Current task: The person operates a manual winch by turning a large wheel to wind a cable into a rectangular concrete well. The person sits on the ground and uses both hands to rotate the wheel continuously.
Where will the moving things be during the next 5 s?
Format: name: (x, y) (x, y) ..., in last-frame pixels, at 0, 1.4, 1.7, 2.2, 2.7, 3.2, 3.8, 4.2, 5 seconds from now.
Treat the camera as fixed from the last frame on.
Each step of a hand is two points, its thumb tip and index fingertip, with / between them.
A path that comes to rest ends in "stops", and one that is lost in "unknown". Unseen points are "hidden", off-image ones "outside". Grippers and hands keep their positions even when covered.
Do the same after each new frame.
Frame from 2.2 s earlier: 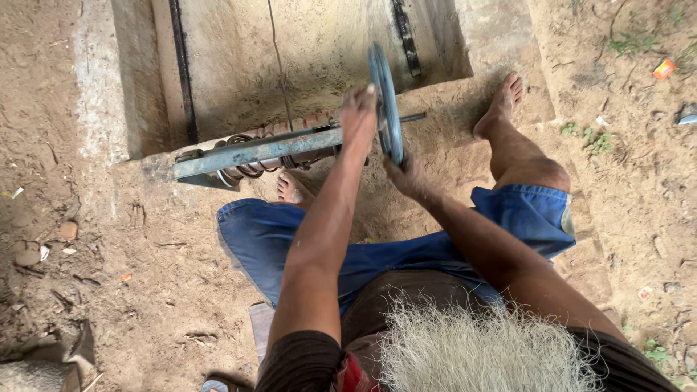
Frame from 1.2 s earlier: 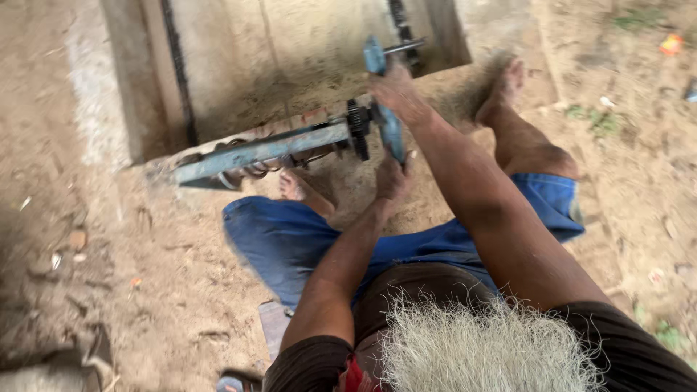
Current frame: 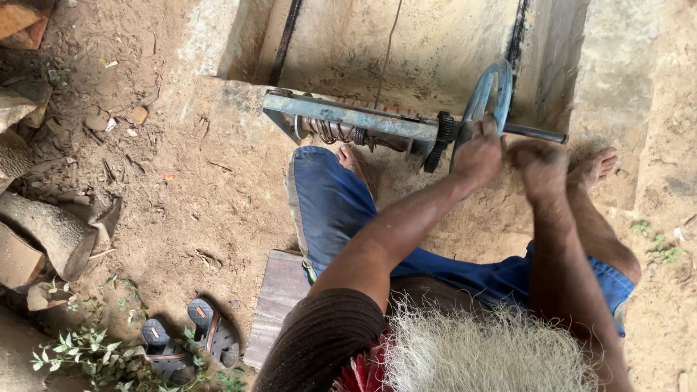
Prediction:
left hand: (500, 140)/(484, 118) (499, 137)/(489, 127) (483, 179)/(478, 172) (459, 155)/(459, 147) (514, 107)/(503, 117) (487, 176)/(478, 176) (453, 187)/(452, 186) (499, 127)/(475, 120) (473, 198)/(468, 167)
right hand: (518, 143)/(514, 155) (493, 172)/(489, 170) (508, 98)/(506, 100) (476, 146)/(476, 149) (458, 182)/(459, 184) (506, 145)/(509, 156) (472, 155)/(475, 155) (450, 210)/(463, 198) (474, 133)/(473, 127)

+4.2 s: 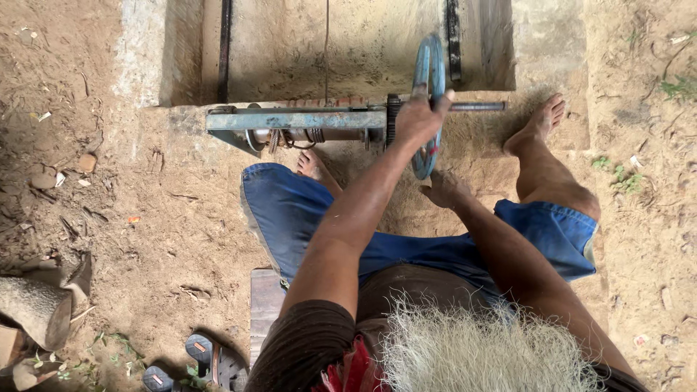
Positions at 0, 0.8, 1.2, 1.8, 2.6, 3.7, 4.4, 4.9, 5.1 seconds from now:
left hand: (444, 98)/(421, 95) (436, 172)/(424, 143) (411, 138)/(414, 131) (449, 117)/(437, 119) (406, 152)/(411, 146) (438, 132)/(430, 135) (427, 177)/(421, 175) (436, 92)/(420, 94) (455, 98)/(432, 112)
right hand: (419, 187)/(429, 172) (422, 108)/(421, 103) (422, 140)/(426, 144) (443, 163)/(440, 167) (420, 138)/(425, 132) (441, 130)/(441, 133) (420, 119)/(424, 130) (411, 177)/(415, 172) (414, 182)/(418, 174)

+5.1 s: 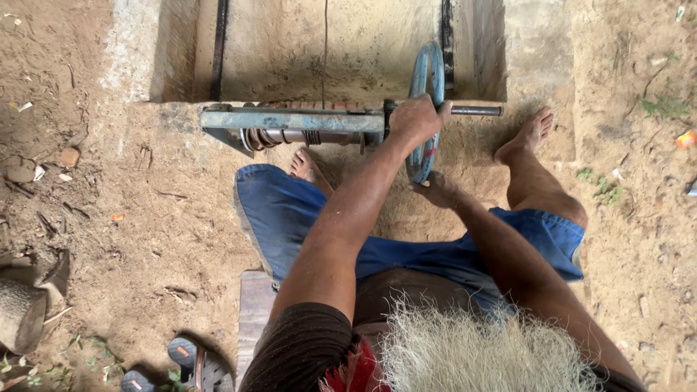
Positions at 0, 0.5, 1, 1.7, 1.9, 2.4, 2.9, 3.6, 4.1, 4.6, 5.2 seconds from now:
left hand: (453, 103)/(429, 116) (444, 135)/(422, 138) (437, 162)/(420, 160) (432, 90)/(422, 84) (449, 69)/(437, 82) (448, 138)/(435, 130) (415, 174)/(413, 155) (450, 81)/(434, 95) (441, 132)/(427, 124) (432, 177)/(423, 152) (409, 163)/(399, 145)
right hand: (408, 184)/(412, 177) (453, 113)/(456, 109) (424, 112)/(428, 119) (422, 143)/(429, 141) (413, 168)/(422, 160) (451, 127)/(451, 125) (424, 113)/(424, 120) (417, 191)/(425, 180) (441, 157)/(442, 158) (421, 116)/(421, 132) (409, 153)/(411, 161)

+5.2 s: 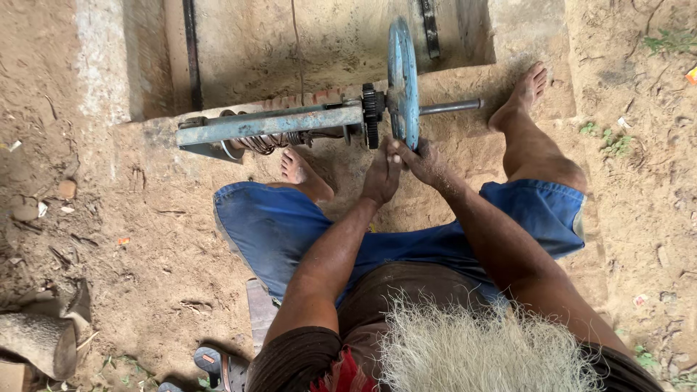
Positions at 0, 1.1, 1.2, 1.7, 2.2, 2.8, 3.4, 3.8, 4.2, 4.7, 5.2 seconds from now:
blue metal winch handwheel: (403, 94) (404, 89) (406, 89) (407, 87) (412, 89) (405, 79) (410, 71) (425, 66) (414, 64) (406, 72) (403, 76)
left hand: (397, 156)/(386, 137) (424, 136)/(413, 136) (423, 150)/(414, 145) (380, 113)/(378, 102) (438, 73)/(430, 79) (434, 136)/(421, 121) (398, 80)/(398, 72) (454, 37)/(442, 53) (450, 69)/(433, 68) (437, 123)/(421, 103) (401, 114)/(397, 113)
right hand: (396, 146)/(400, 152) (433, 103)/(441, 105) (431, 75)/(433, 82) (407, 111)/(408, 111) (409, 170)/(415, 161) (420, 71)/(429, 62) (405, 142)/(413, 102) (429, 167)/(429, 138) (459, 81)/(460, 85) (431, 54)/(430, 52) (410, 125)/(414, 118)

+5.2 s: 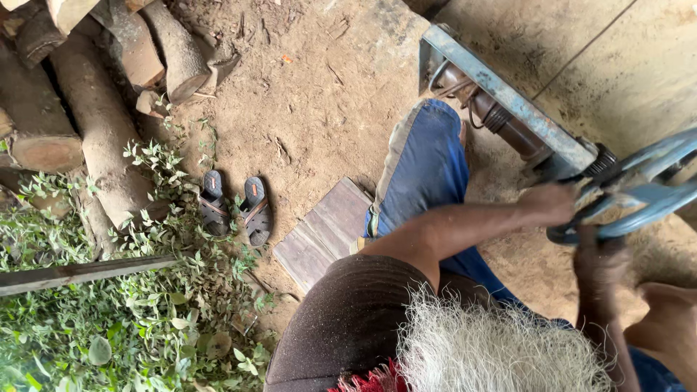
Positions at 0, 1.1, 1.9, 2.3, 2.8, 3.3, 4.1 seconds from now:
left hand: (570, 207)/(564, 202) (576, 251)/(572, 242) (684, 170)/(655, 175) (683, 192)/(645, 190) (616, 231)/(613, 205) (593, 222)/(586, 213) (692, 186)/(665, 179)
right hand: (586, 227)/(593, 225) (680, 179)/(671, 182) (551, 225)/(561, 220) (536, 231)/(552, 218) (662, 198)/(653, 201) (632, 197)/(628, 196) (552, 226)/(561, 220)

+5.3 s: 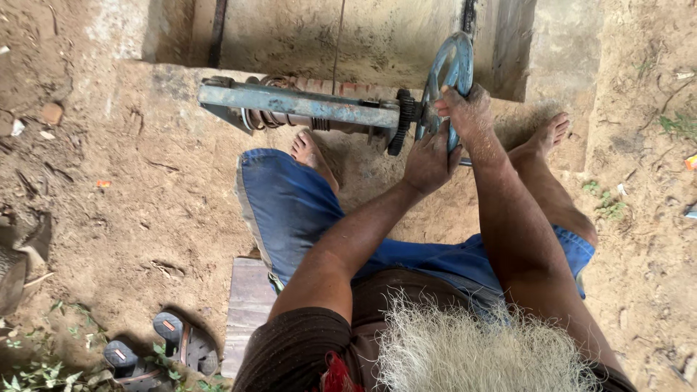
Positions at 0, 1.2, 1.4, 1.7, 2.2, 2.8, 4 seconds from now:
left hand: (462, 147)/(445, 119) (470, 128)/(453, 108) (457, 153)/(443, 129) (448, 174)/(445, 162) (414, 143)/(415, 139) (471, 94)/(450, 103) (417, 118)/(418, 114)
right hand: (444, 85)/(445, 88) (448, 170)/(449, 170) (481, 132)/(488, 138) (449, 102)/(454, 101) (437, 144)/(440, 146) (419, 195)/(424, 182) (420, 173)/(418, 170)

